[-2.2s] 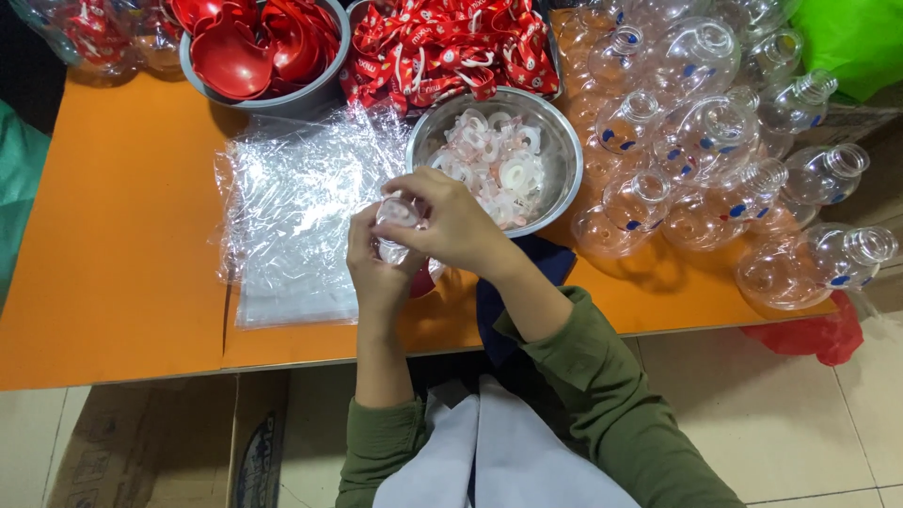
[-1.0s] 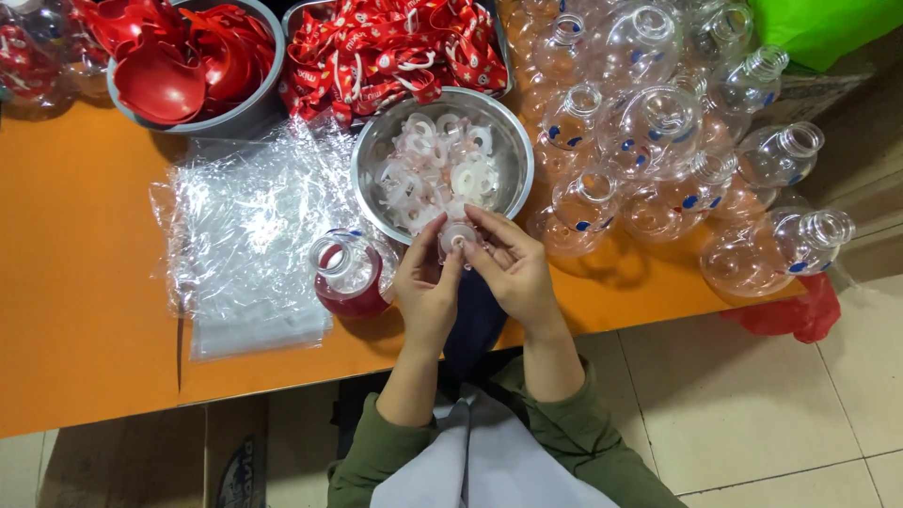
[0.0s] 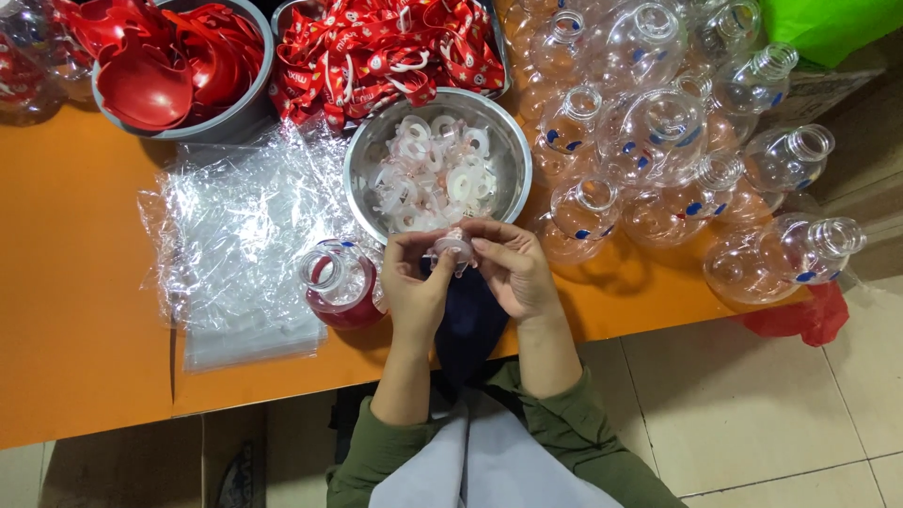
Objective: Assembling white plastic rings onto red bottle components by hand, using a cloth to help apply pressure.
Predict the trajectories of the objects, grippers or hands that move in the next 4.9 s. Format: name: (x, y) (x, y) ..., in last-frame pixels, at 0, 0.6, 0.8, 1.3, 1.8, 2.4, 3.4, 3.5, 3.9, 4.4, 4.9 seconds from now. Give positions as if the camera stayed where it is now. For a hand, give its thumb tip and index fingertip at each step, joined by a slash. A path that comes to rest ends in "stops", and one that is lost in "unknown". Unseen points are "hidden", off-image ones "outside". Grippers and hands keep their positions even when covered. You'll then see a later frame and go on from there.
white plastic ring cap: (468, 186) (468, 186) (468, 186) (465, 181) (457, 181) (452, 219) (434, 225) (439, 227) (432, 237) (430, 230) (420, 237)
navy blue cloth: (468, 319) (468, 319) (468, 319) (468, 319) (468, 319) (468, 319) (469, 308) (467, 306) (457, 303) (452, 302) (445, 299)
left hand: (458, 249)/(435, 229) (446, 252)/(439, 225) (455, 253)/(455, 224) (449, 223)/(420, 183) (451, 222)/(434, 196) (459, 236)/(448, 204) (439, 249)/(432, 217) (441, 250)/(434, 217) (440, 258)/(429, 226) (434, 254)/(429, 219) (428, 250)/(427, 226)
right hand: (472, 240)/(463, 225) (452, 238)/(452, 224) (452, 228)/(458, 218) (468, 188)/(473, 174) (465, 183)/(476, 183) (465, 202)/(456, 195) (472, 251)/(487, 272) (475, 242)/(496, 271) (480, 224)/(480, 249) (466, 250)/(462, 242) (453, 259)/(437, 254)

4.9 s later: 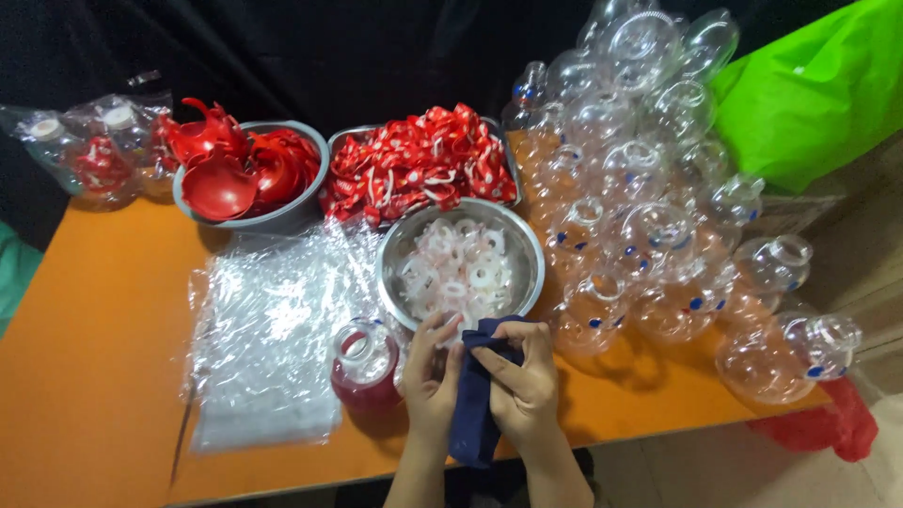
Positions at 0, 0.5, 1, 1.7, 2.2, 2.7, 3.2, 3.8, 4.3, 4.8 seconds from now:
white plastic ring cap: (450, 333) (447, 338) (441, 340) (439, 349) (442, 356) (430, 350) (426, 347) (432, 342) stops
navy blue cloth: (477, 391) (471, 396) (465, 398) (468, 403) (467, 404) (459, 407) (453, 407) (453, 406) (453, 403) (449, 399)
left hand: (459, 345)/(458, 322) (452, 353)/(455, 330) (440, 354)/(448, 327) (443, 361)/(437, 342) (433, 368)/(438, 320) (433, 362)/(412, 318) (417, 358)/(413, 311) (404, 355)/(413, 304) (431, 357)/(421, 315) (442, 354)/(401, 307)
right hand: (484, 353)/(471, 347) (485, 348)/(462, 352) (483, 350)/(466, 351) (479, 360)/(465, 360) (479, 363)/(466, 362) (462, 374)/(448, 374) (459, 365)/(449, 366) (455, 361)/(445, 362) (462, 351)/(450, 353) (464, 357)/(447, 358)

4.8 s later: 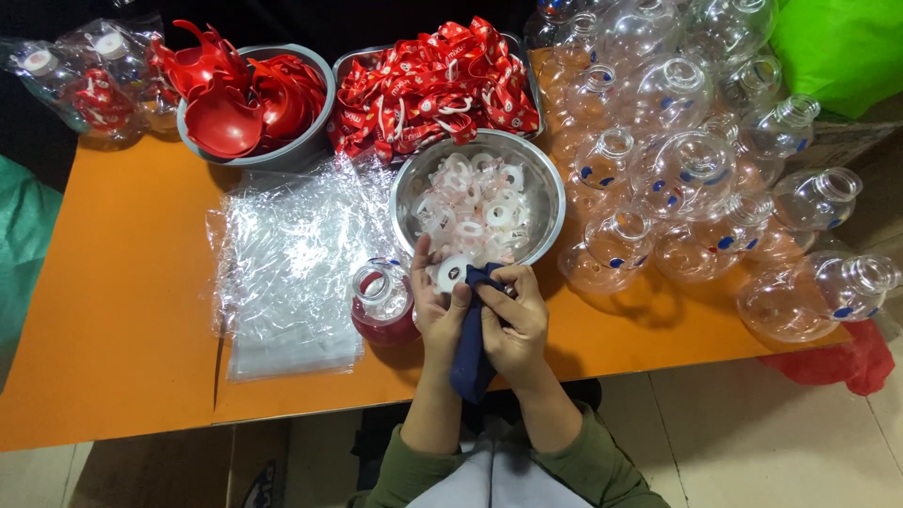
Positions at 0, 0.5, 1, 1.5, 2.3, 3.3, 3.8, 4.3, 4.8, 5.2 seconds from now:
white plastic ring cap: (453, 274) (452, 268) (449, 285) (454, 295) (447, 281) (455, 285) (457, 288) (459, 287) (457, 282) (453, 283)
navy blue cloth: (473, 330) (472, 337) (476, 339) (480, 341) (486, 341) (485, 341) (479, 344) (483, 342) stops
left hand: (465, 287)/(423, 240) (442, 286)/(425, 237) (450, 293)/(438, 248) (447, 295)/(456, 258) (448, 284)/(431, 259) (436, 299)/(440, 254) (423, 293)/(452, 266) (437, 293)/(464, 269) (436, 286)/(458, 263) (431, 286)/(442, 265)
right hand: (488, 290)/(471, 291) (482, 292)/(469, 291) (484, 293)/(470, 298) (486, 293)/(473, 293) (497, 303)/(492, 298) (496, 298)/(470, 296) (491, 301)/(463, 299) (489, 300)/(458, 298) (493, 292)/(462, 301) (500, 292)/(470, 300)

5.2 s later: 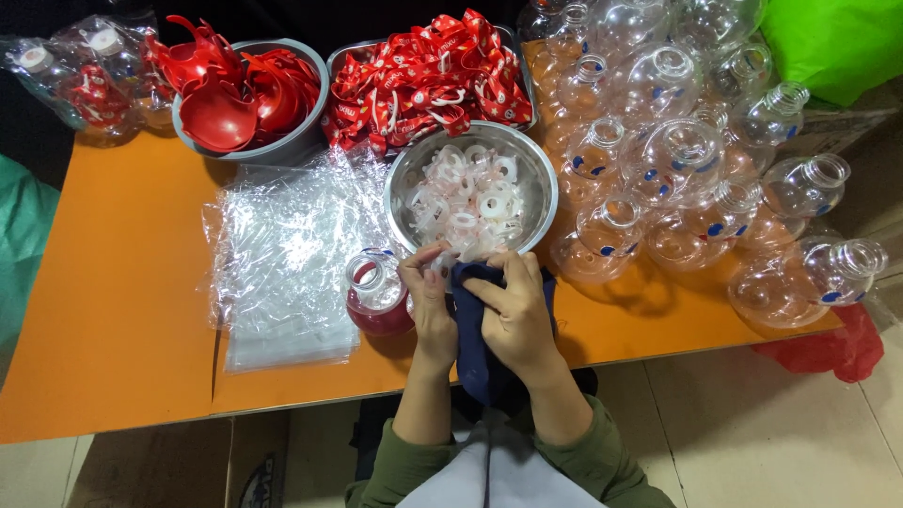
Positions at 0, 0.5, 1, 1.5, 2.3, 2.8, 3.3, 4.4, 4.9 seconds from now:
white plastic ring cap: (444, 271) (443, 273) (443, 277) (445, 275) (468, 276) (460, 270) (446, 267) stops
left hand: (422, 274)/(434, 253) (415, 281)/(442, 254) (407, 290)/(438, 260) (426, 286)/(440, 258) (478, 301)/(455, 276) (464, 289)/(445, 288) (443, 280)/(431, 290) (446, 276)/(436, 294) (432, 278)/(429, 290)
right hand: (491, 279)/(461, 287) (479, 285)/(447, 291) (485, 279)/(456, 283) (476, 297)/(456, 281) (490, 274)/(487, 281) (476, 279)/(466, 291) (468, 287)/(458, 292) (473, 293)/(456, 288) (488, 302)/(482, 302)

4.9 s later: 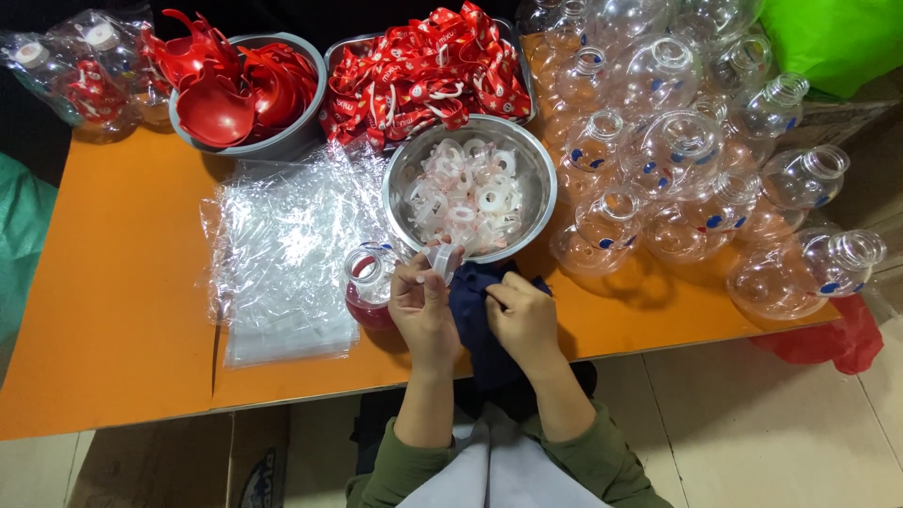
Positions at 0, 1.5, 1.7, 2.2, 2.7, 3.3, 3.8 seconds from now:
white plastic ring cap: (443, 262) (444, 264) (455, 264) (459, 273) (461, 278) (469, 280) (482, 276)
small white plastic plug: hidden hidden hidden (504, 279) (488, 288) (476, 287) hidden
left hand: (432, 272)/(429, 285) (416, 264)/(429, 274) (429, 263)/(441, 275) (432, 272)/(440, 286) (432, 276)/(441, 285) (442, 284)/(456, 284) (481, 295)/(484, 278)
right hand: (488, 297)/(482, 297) (513, 304)/(499, 294) (522, 277)/(493, 277) (494, 286)/(506, 273) (490, 289)/(493, 276) (479, 281)/(477, 281) (493, 280)/(494, 271)

